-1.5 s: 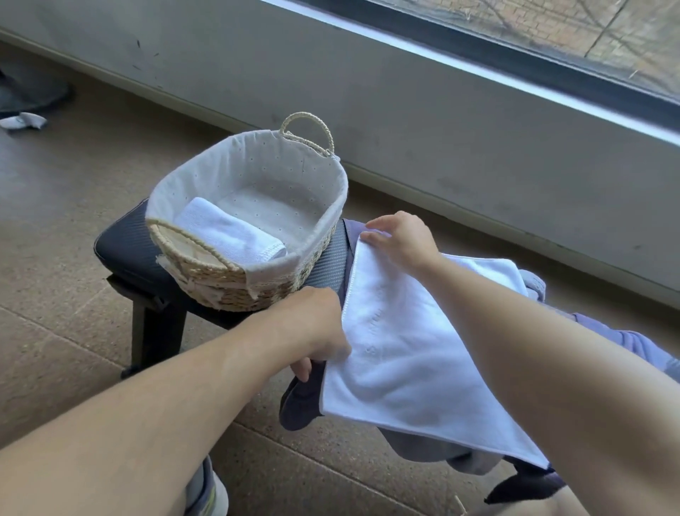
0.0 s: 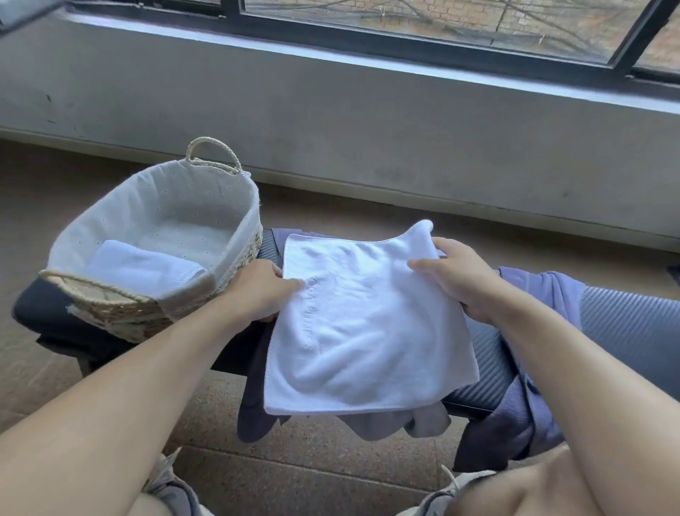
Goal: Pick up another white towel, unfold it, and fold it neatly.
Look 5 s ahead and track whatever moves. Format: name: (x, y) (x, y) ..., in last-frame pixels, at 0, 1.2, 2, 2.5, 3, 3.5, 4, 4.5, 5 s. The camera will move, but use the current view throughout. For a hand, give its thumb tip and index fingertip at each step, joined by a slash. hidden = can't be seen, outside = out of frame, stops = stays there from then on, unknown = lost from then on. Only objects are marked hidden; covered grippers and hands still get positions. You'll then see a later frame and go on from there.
white towel: (370, 322) (330, 330) (321, 327) (322, 327) (319, 329) (318, 324) (315, 324) (323, 297) (325, 291)
left hand: (305, 282)/(287, 291) (310, 299)/(278, 314) (283, 320)/(275, 322) (297, 346)/(274, 350) (274, 357)/(270, 363) (281, 316)/(258, 312) (299, 349)/(303, 340) (310, 371)/(328, 293) (306, 315)/(308, 288)
right hand: (410, 265)/(406, 254) (345, 299)/(348, 288) (327, 328)/(337, 287) (311, 249)/(309, 237) (308, 223)/(308, 229) (337, 249)/(341, 241) (361, 429)/(340, 395) (369, 310)/(364, 308) (361, 313)/(368, 305)

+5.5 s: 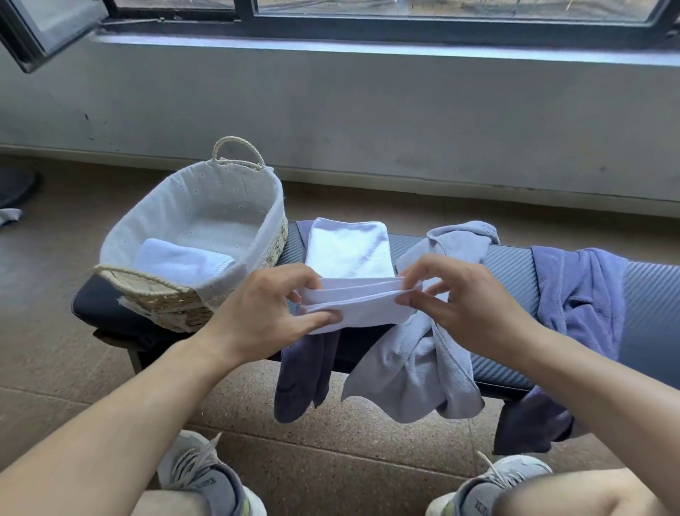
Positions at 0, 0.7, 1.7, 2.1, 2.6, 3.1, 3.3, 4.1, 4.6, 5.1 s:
white towel: (352, 277) (353, 276) (358, 309) (358, 313) (361, 300) (358, 284) (356, 294) (356, 338) (360, 307) (358, 318)
left hand: (342, 318)/(317, 301) (350, 304)/(317, 297) (336, 206)/(317, 223) (325, 235)/(328, 229) (331, 232)/(321, 207) (318, 216)/(314, 208) (318, 233)/(311, 224) (303, 316)/(300, 307) (339, 270)/(327, 276) (353, 244)/(338, 271)
right hand: (397, 296)/(407, 292) (379, 327)/(377, 293) (372, 208)/(393, 212) (366, 216)/(383, 216) (365, 214)/(378, 209) (368, 192)/(383, 189) (367, 212)/(380, 202) (371, 314)/(380, 302) (402, 238)/(414, 229) (394, 262)/(379, 244)

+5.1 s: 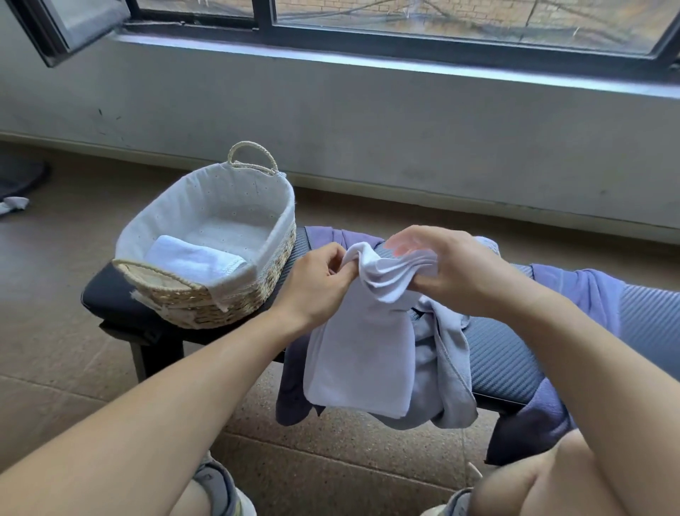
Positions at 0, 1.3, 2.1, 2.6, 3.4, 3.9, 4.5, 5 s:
white towel: (363, 325) (414, 326) (416, 318) (417, 316) (361, 328) (349, 328) stops
left hand: (362, 252)/(346, 278) (334, 283)/(324, 270) (422, 329)/(405, 289) (393, 317)/(367, 279) (297, 276)/(311, 279) (305, 300)/(310, 290) (314, 306)/(305, 276) (327, 301)/(328, 273)
right hand: (401, 272)/(388, 254) (474, 268)/(480, 296) (470, 241)/(472, 270) (468, 237)/(467, 257) (350, 239)/(357, 251) (314, 273)/(327, 276) (334, 309)/(344, 276) (308, 360)/(344, 276)

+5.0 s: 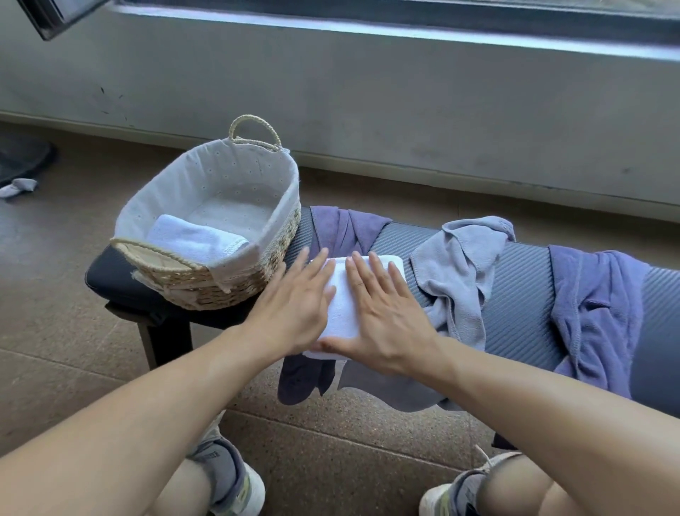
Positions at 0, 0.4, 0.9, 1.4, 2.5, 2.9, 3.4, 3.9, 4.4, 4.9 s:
white towel: (353, 306) (353, 309) (360, 308) (356, 308) (361, 309) (362, 310) (374, 234) (367, 317) (357, 323) (368, 323)
left hand: (332, 282)/(334, 254) (333, 293)/(328, 254) (356, 292)/(350, 255) (351, 295)/(345, 258) (354, 273)/(347, 256) (357, 294)/(338, 275) (348, 249)/(327, 226) (359, 365)/(341, 336) (349, 303)/(337, 259) (343, 278)/(337, 260)
right hand: (313, 342)/(351, 256) (317, 339)/(351, 259) (366, 283)/(375, 245) (360, 299)/(368, 259) (366, 274)/(384, 256) (368, 285)/(396, 267) (398, 245)/(410, 219) (394, 365)/(388, 342) (356, 306)/(363, 264) (372, 281)/(389, 247)

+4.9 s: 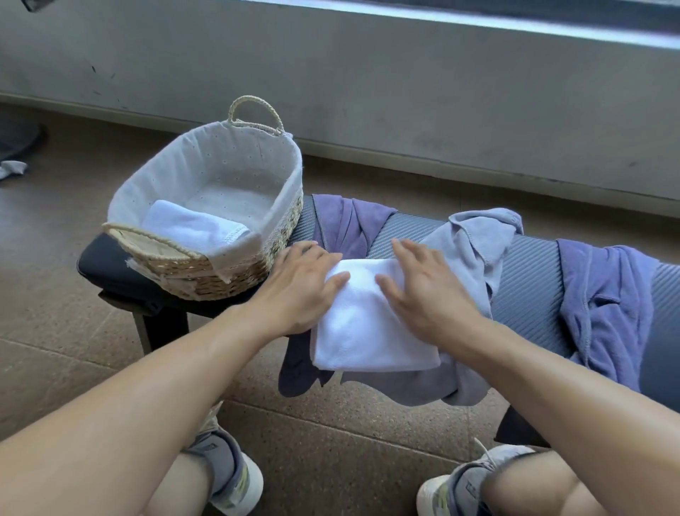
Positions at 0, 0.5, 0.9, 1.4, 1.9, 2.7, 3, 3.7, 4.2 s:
white towel: (372, 316) (376, 317) (379, 318) (389, 277) (374, 282) (376, 301) (376, 310) (369, 298) (372, 297)
left hand: (348, 270)/(341, 250) (360, 284)/(347, 268) (376, 307)/(370, 264) (374, 262)/(377, 257) (343, 273)/(342, 245) (306, 273)/(333, 277) (353, 314)/(340, 281) (356, 323)/(365, 274) (349, 329)/(351, 283)
right hand: (377, 273)/(395, 238) (381, 284)/(397, 225) (389, 290)/(395, 234) (421, 274)/(419, 247) (399, 291)/(401, 237) (448, 313)/(414, 298) (410, 313)/(410, 297) (387, 334)/(377, 275) (395, 315)/(393, 282)

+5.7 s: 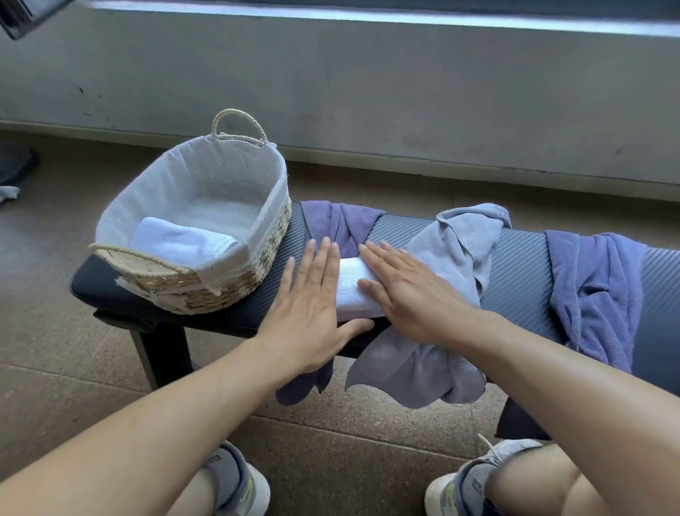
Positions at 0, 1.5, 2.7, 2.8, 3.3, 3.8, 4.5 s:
white towel: (356, 288) (358, 290) (388, 275) (377, 266) (359, 282) (353, 277) (343, 270)
left hand: (372, 318)/(331, 242) (378, 331)/(337, 255) (394, 265)/(369, 254) (381, 254)/(352, 250) (355, 230)/(357, 246) (344, 232)/(336, 240) (335, 214)/(321, 218)
right hand: (360, 280)/(361, 244) (358, 278)/(360, 244) (367, 225)/(385, 181) (367, 224)/(387, 187) (366, 265)/(344, 235) (352, 254)/(351, 216) (348, 243)/(334, 226)

